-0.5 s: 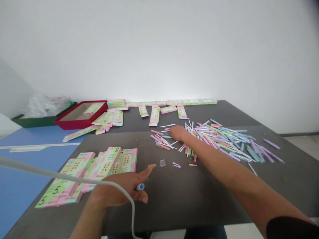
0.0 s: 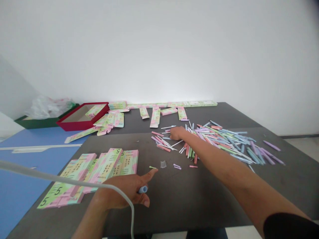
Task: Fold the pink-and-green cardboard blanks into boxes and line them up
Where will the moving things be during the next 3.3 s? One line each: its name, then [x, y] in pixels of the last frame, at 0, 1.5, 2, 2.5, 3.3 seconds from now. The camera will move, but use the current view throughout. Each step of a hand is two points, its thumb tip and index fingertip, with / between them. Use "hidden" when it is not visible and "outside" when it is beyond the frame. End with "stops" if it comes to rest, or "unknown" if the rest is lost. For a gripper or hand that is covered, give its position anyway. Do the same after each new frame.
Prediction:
light blue pen barrel: [143, 190] [147, 186] [154, 181] [154, 184] [153, 185]
white pen refill: hidden hidden [167, 175] [167, 182] [165, 182]
left hand: [145, 203]/[155, 170] [150, 201]/[159, 172] [157, 200]/[165, 174] [158, 202]/[162, 184] [156, 203]/[162, 180]
right hand: [170, 136]/[170, 133] [183, 141]/[183, 141] [187, 166]/[185, 169] [175, 188]/[170, 182] [173, 182]/[173, 186]

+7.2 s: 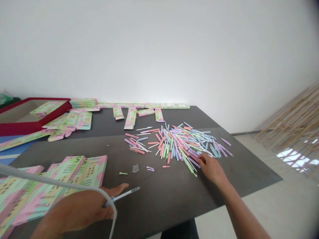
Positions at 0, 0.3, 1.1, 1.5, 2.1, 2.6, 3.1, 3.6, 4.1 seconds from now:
light blue pen barrel: [108, 202] [109, 202] [112, 200] [114, 199] [118, 199] [119, 199] [117, 201] stops
white pen refill: [126, 194] [127, 193] [129, 191] [131, 190] [136, 189] [137, 190] [135, 192] stops
light blue tapered pen barrel: [173, 153] [173, 153] hidden hidden [164, 172] [156, 181] [169, 162] [166, 161] [161, 176]
right hand: [199, 159]/[198, 160] [189, 157]/[188, 159] [170, 153]/[174, 153] [171, 149]/[173, 150] [163, 176]/[161, 172] [154, 185]/[152, 182] [171, 158]/[167, 162] [168, 156]/[165, 161] [162, 176]/[157, 177]

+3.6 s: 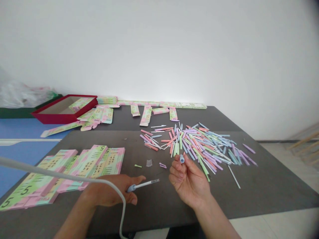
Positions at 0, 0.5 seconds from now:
light blue tapered pen barrel: [182, 159] [176, 172]
right hand: [183, 155]/[179, 159] [177, 172]/[171, 173]

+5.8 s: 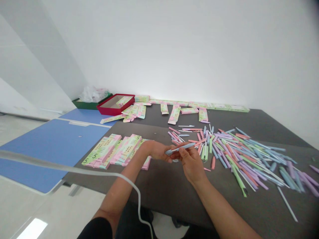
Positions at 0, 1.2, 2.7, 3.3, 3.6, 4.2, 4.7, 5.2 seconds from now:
light blue pen barrel: [168, 153] [167, 155] [167, 159] [168, 160] [168, 161] [170, 162] [170, 163] [168, 164]
white pen refill: [175, 150] [177, 153] [177, 156] [177, 158] [177, 158] [179, 159] [180, 161] [178, 163]
light blue tapered pen barrel: [187, 146] [196, 147] [193, 155] [193, 155] [192, 155] [196, 157] [196, 159] [195, 162]
left hand: [169, 164]/[175, 155] [168, 168]/[173, 162] [170, 171]/[174, 166] [169, 174]/[175, 167] [168, 175]/[176, 166] [170, 176]/[176, 167] [170, 177]/[175, 169] [168, 178]/[175, 169]
right hand: [180, 148]/[179, 147] [192, 148]/[190, 145] [184, 156]/[182, 152] [183, 153]/[185, 159] [183, 153]/[185, 160] [184, 156]/[188, 163] [185, 157]/[189, 165] [183, 159]/[187, 167]

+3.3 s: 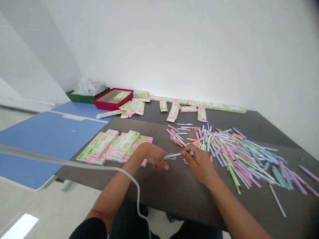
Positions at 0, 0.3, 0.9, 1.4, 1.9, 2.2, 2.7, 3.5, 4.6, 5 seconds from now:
light blue pen barrel: [166, 157] [166, 158] [168, 159] [167, 161] [166, 162] [165, 161] [165, 162] [166, 163] [166, 164] [163, 165]
white pen refill: [175, 155] [175, 156] [178, 157] [178, 159] [176, 160] [178, 158] [175, 161] [177, 161] [176, 162] [174, 163]
light blue tapered pen barrel: [191, 153] [191, 153] [195, 155] [194, 158] [193, 160] [200, 157] [191, 161] [193, 161] [194, 164] [189, 163]
left hand: [167, 171]/[173, 164] [166, 172]/[173, 164] [167, 173]/[173, 164] [167, 175]/[173, 167] [166, 176]/[173, 167] [165, 175]/[172, 166] [166, 178]/[173, 168] [166, 177]/[173, 169] [166, 178]/[172, 170] [162, 178]/[170, 170]
right hand: [182, 151]/[183, 157] [181, 151]/[184, 158] [183, 154]/[186, 161] [183, 155]/[187, 163] [182, 157]/[185, 165] [187, 154]/[188, 160] [181, 158]/[181, 163] [182, 160]/[182, 164] [181, 161]/[182, 167] [178, 161]/[179, 166]

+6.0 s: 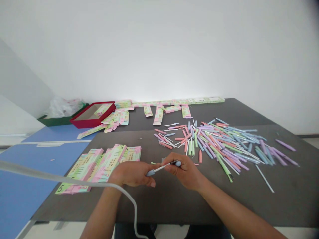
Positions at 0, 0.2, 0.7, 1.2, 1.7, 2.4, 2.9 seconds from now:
light blue pen barrel: [151, 173] [149, 173] [150, 169] [145, 171] [144, 172] [147, 173] [144, 175]
white pen refill: [161, 167] [160, 168] [163, 164] [157, 165] [156, 167] [156, 168] [174, 154]
left hand: [153, 186]/[159, 175] [152, 186]/[160, 170] [153, 182]/[160, 172] [146, 183]/[154, 173] [144, 183]/[154, 170] [146, 184]/[156, 171] [144, 185]/[153, 168]
right hand: [164, 167]/[163, 168] [163, 168]/[161, 168] [169, 169]/[166, 155] [182, 171]/[179, 170] [183, 166]/[183, 164] [159, 164]/[159, 164] [183, 150]/[181, 150]

